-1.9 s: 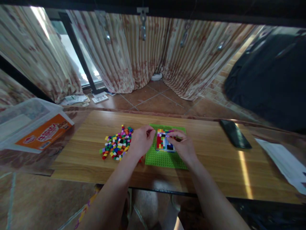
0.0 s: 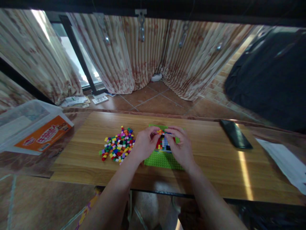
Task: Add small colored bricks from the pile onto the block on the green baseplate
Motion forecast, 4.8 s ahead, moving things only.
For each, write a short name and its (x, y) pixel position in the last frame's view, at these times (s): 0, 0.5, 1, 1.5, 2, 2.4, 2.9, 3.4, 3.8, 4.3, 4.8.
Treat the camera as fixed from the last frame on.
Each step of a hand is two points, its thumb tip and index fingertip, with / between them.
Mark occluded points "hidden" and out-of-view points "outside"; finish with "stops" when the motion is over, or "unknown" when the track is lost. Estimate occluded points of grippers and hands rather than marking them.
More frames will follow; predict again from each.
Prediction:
small orange brick: (160, 132) (162, 136) (175, 133) (170, 135) (170, 137) (169, 136) hidden hidden hidden hidden hidden
left hand: (159, 135)/(162, 133) (161, 138)/(164, 133) (153, 135)/(155, 129) (156, 137)/(158, 133) (157, 137)/(158, 133) (156, 137)/(158, 133) (133, 124)/(134, 120) (131, 124)/(133, 121) (133, 125)/(135, 121) (134, 125)/(136, 123) (156, 145)/(156, 144)
right hand: (167, 134)/(164, 132) (164, 137)/(161, 136) (177, 134)/(175, 133) (171, 136)/(170, 136) (170, 136)/(171, 136) (169, 136)/(170, 136) (162, 141)/(160, 141) (133, 165)/(132, 161) (135, 161)/(133, 159) (135, 160)/(132, 155) (154, 146)/(154, 136)

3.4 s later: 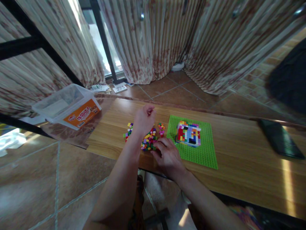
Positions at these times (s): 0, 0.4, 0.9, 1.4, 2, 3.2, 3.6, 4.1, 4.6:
orange-red brick: hidden hidden hidden (178, 132) (186, 128) (198, 131) (197, 131) (198, 130) (197, 128)
left hand: (154, 112)/(156, 109) (156, 112)/(158, 109) (157, 113)/(159, 111) (181, 134)/(181, 134) (185, 131)/(185, 133) (177, 125)/(176, 128) stops
right hand: (153, 150)/(151, 147) (154, 147)/(153, 145) (156, 146)/(153, 141) (178, 135)/(179, 126) (187, 129)/(184, 130) (203, 131)/(198, 133) (200, 132)/(195, 132) (200, 129)/(198, 129) (198, 127)/(197, 126)

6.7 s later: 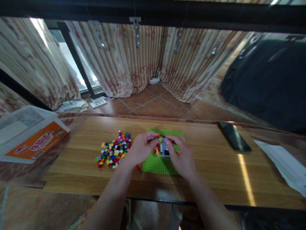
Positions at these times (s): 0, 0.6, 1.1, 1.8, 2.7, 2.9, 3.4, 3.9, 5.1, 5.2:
lime green brick: (160, 139) (171, 136) (176, 139) (172, 143) (174, 141) hidden hidden hidden hidden hidden
small red brick: (158, 137) (161, 136) (153, 133) (153, 134) (159, 137) (162, 138) (164, 139) (171, 139) (169, 141) (169, 141)
left hand: (160, 142)/(161, 141) (163, 140)/(163, 143) (153, 135)/(154, 139) (153, 136)/(155, 140) (158, 140)/(161, 139) (161, 141)/(165, 140) (162, 143)/(166, 145) (153, 136)/(157, 138) (157, 142)/(160, 142) (158, 143)/(161, 142)
right hand: (168, 141)/(164, 138) (172, 139)/(169, 139) (177, 141)/(175, 142) (173, 144)/(174, 144) (174, 140)/(173, 142) (171, 139)/(166, 136) (166, 140)/(163, 141) (173, 139)/(170, 139) (172, 142)/(169, 144) (172, 143)/(169, 144)

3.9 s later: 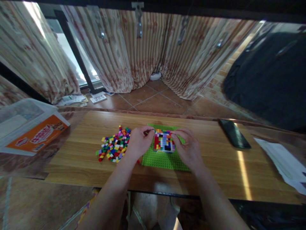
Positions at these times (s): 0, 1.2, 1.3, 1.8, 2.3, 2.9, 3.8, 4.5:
dark green brick: hidden (159, 135) (160, 135) (167, 137) (165, 136) (165, 136) hidden hidden
left hand: (153, 131)/(157, 133) (157, 138)/(160, 137) (158, 138)/(161, 137) (164, 139)/(167, 138) (162, 138)/(164, 139) (163, 137)/(164, 139) (158, 131)/(161, 139) (139, 149)/(142, 149)
right hand: (174, 135)/(170, 134) (172, 138)/(169, 139) (172, 138)/(169, 139) (172, 138)/(170, 139) (169, 135)/(170, 135) (167, 135)/(170, 135) (176, 131)/(172, 132) (173, 132)/(174, 129)

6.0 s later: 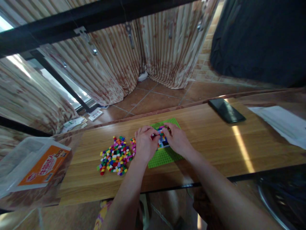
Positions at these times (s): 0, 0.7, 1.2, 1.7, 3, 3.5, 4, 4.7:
small red brick: (138, 156) (138, 156) (138, 156) (138, 156) (144, 141) (153, 137) stops
left hand: (158, 136)/(159, 136) (155, 135)/(158, 138) (156, 135)/(158, 138) (135, 139)/(138, 138) (144, 144)/(145, 145) (151, 139)/(154, 140) stops

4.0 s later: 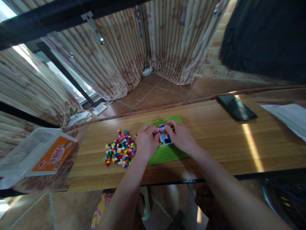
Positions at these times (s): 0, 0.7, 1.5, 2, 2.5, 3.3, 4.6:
small pink brick: hidden hidden hidden (138, 136) (141, 133) (156, 131) (155, 132)
left hand: (158, 133)/(160, 134) (158, 134)/(161, 133) (135, 138)/(138, 137) (139, 137)/(141, 137) (144, 132)/(146, 133) (156, 134)/(157, 135) (156, 134)/(158, 129)
right hand: (166, 126)/(166, 123) (166, 127)/(166, 124) (166, 127)/(167, 124) (166, 127)/(167, 124) (166, 127)/(167, 124) (166, 127)/(166, 124) (160, 131)/(164, 122)

